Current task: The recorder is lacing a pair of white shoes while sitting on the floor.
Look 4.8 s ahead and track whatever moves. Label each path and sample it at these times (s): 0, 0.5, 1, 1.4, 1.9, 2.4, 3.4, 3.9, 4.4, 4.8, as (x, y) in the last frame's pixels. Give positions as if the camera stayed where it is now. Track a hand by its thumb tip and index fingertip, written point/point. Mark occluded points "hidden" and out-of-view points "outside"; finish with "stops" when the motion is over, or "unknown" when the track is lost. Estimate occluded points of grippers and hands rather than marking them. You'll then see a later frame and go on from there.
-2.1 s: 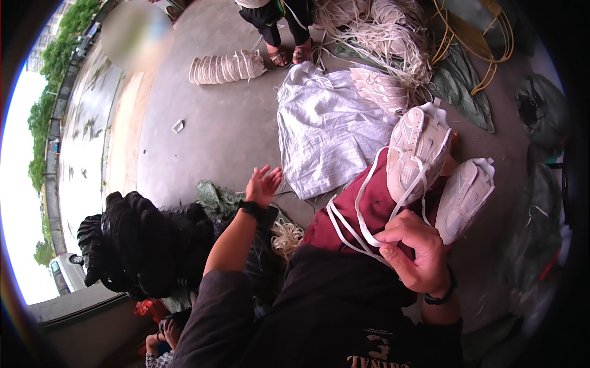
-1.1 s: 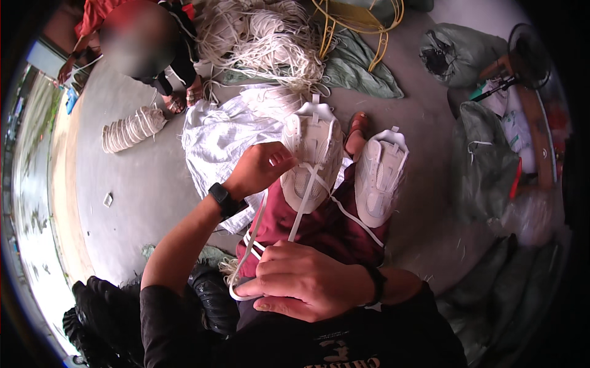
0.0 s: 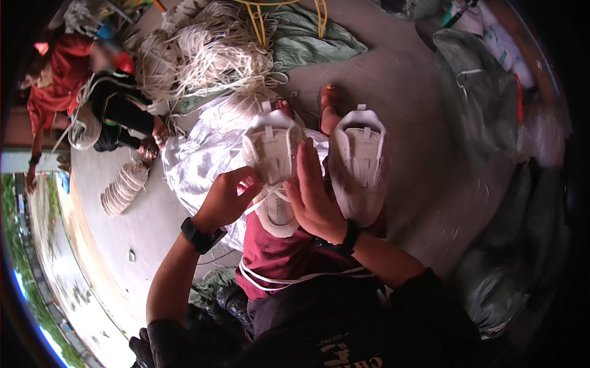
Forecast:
white sneaker: (275, 173) (295, 158) (303, 149) (298, 157) (281, 167) (282, 173) (279, 178) (280, 180) (284, 180) (286, 179)
white shoelace: (269, 191) (315, 170) (328, 160) (321, 172) (282, 188) (283, 204) (267, 220) (276, 216) (282, 222) (283, 224)
left hand: (262, 186)/(261, 180) (312, 161)/(308, 163) (323, 150)/(318, 152) (315, 164)/(310, 167) (274, 184)/(271, 180) (274, 201)/(272, 196) (263, 210)/(272, 196) (271, 193)/(266, 188) (279, 209)/(288, 180) (279, 207)/(277, 200)
right hand: (291, 181)/(306, 142) (342, 160)/(362, 124) (355, 151)/(377, 116) (345, 165)/(369, 128) (304, 182)/(326, 142) (307, 200)/(331, 162) (290, 202)/(313, 167) (298, 206)/(319, 170) (304, 210)/(327, 171) (302, 210)/(325, 172)

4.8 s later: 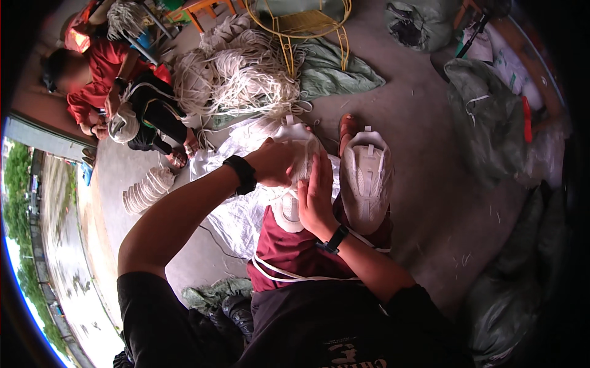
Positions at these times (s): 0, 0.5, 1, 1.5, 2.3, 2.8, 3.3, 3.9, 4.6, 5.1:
white sneaker: (297, 175) (288, 181) (283, 182) (280, 184) (285, 176) stops
white shoelace: (289, 192) (282, 194) (282, 186) (346, 169) (299, 176) (293, 181) (289, 181) (287, 175) (295, 171) (300, 164)
left hand: (287, 178)/(286, 173) (294, 151)/(295, 149) (284, 160)/(286, 136) (277, 166)/(280, 141) (262, 160)/(258, 151) (262, 190)/(268, 191) (266, 201)/(263, 179) (279, 186)/(276, 179) (274, 182)/(277, 179) (283, 186)/(265, 155)
right hand: (304, 182)/(320, 152) (299, 182)/(316, 148) (293, 171)/(297, 169) (474, 142)/(471, 137) (314, 170)/(324, 166) (310, 179)/(322, 171) (307, 176)/(316, 182) (304, 161)/(306, 174) (322, 156)/(326, 172) (356, 130)/(353, 146)

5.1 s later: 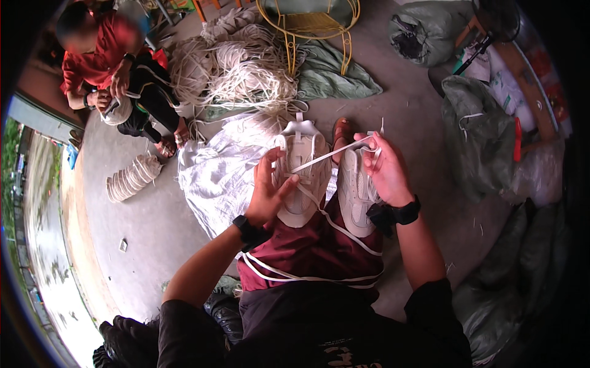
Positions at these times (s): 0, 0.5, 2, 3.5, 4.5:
white sneaker: (301, 173) (304, 172) (299, 174) (326, 161) (355, 166)
white shoelace: (323, 158) (326, 160) (312, 205) (392, 172) (429, 192)
left hand: (299, 180)/(284, 146) (308, 182)/(303, 140) (257, 180)/(263, 143) (312, 169)/(327, 133) (340, 174)/(361, 134)
right hand: (382, 130)/(377, 145) (384, 120)/(384, 135) (318, 211)/(326, 201) (473, 178)/(473, 177) (521, 211)/(521, 210)

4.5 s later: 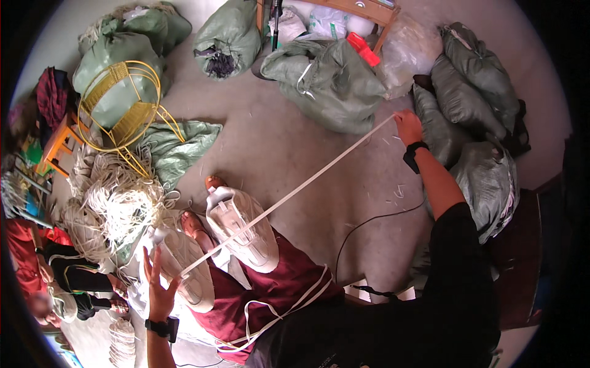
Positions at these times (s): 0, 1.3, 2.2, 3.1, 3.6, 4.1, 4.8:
white sneaker: (183, 267) (156, 330) (160, 303) (160, 301) (162, 298) (165, 294) (168, 286)
white shoelace: (288, 197) (220, 264) (128, 315) (174, 299) (175, 298) (178, 293) (185, 291)
left hand: (181, 280)/(162, 248) (158, 354)/(166, 354) unknown
right hand: (397, 114)/(398, 113) (297, 143)/(291, 139) (164, 295)/(167, 291) (168, 296)/(160, 277) (170, 291)/(160, 267) (172, 287)/(161, 263) (180, 299)/(173, 258)

